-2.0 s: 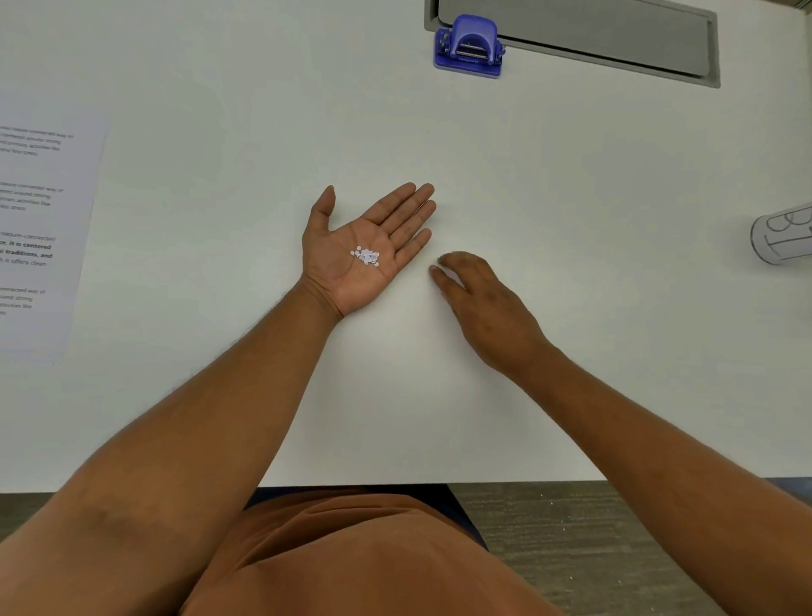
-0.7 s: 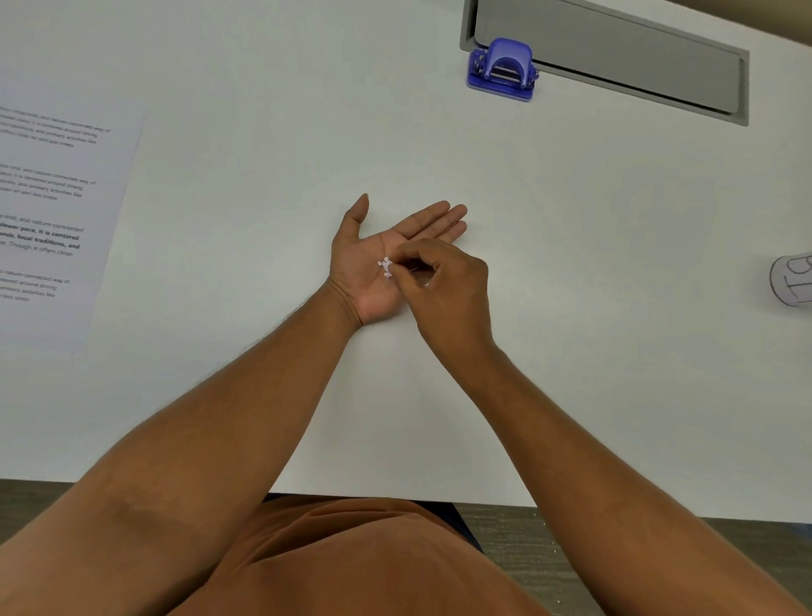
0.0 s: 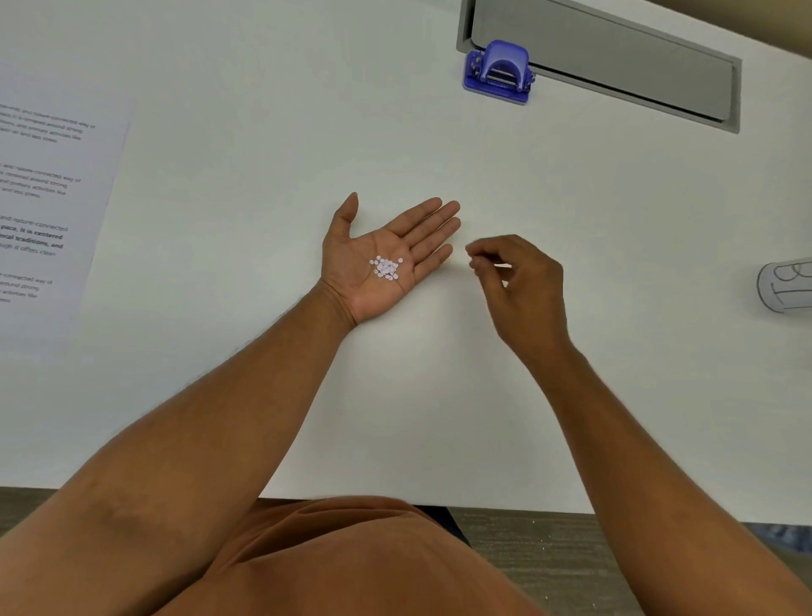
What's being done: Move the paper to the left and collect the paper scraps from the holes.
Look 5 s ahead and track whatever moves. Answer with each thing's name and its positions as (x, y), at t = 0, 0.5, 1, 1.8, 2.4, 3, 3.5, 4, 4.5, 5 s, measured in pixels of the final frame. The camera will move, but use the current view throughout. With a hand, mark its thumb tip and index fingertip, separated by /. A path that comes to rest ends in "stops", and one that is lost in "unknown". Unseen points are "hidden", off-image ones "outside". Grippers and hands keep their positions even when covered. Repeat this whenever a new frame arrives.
right hand: (484, 259)/(472, 250) (470, 335)/(459, 298) (478, 337)/(463, 321) (405, 257)/(401, 247) (438, 248)/(438, 227) (470, 321)/(475, 286) (457, 307)/(454, 286) (454, 304)/(453, 297) (460, 294)/(460, 299) (408, 266)/(404, 261)

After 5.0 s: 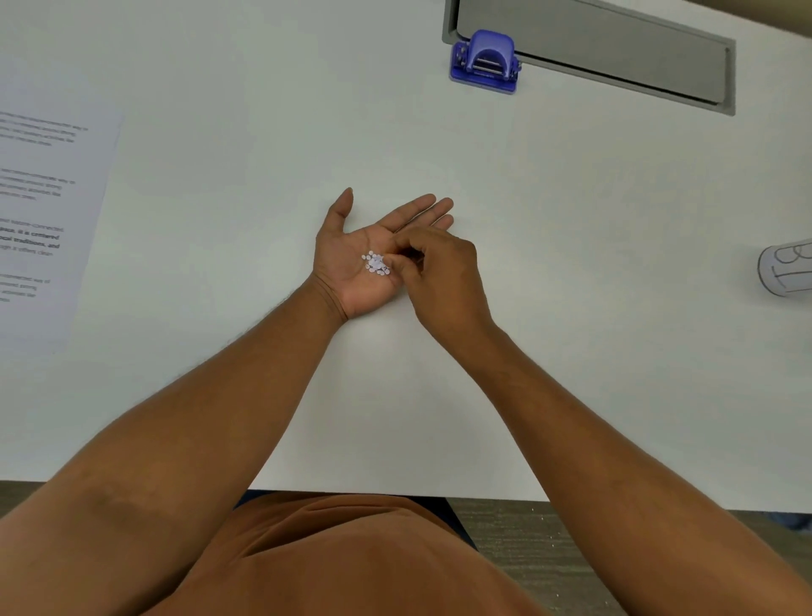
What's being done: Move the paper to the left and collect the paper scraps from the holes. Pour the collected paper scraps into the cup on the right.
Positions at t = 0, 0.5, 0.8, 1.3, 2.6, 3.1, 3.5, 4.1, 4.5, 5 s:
small white paper punch scraps: (376, 263) (378, 263) (338, 216) (475, 225) outside outside outside stops
left hand: (368, 190)/(438, 212) (364, 190)/(437, 212) (317, 143)/(394, 155) (467, 146)/(530, 156) outside outside outside outside outside outside
right hand: (396, 257)/(392, 251) (415, 229)/(409, 219) (505, 220)/(504, 209) (583, 254)/(575, 243) outside outside outside outside outside outside

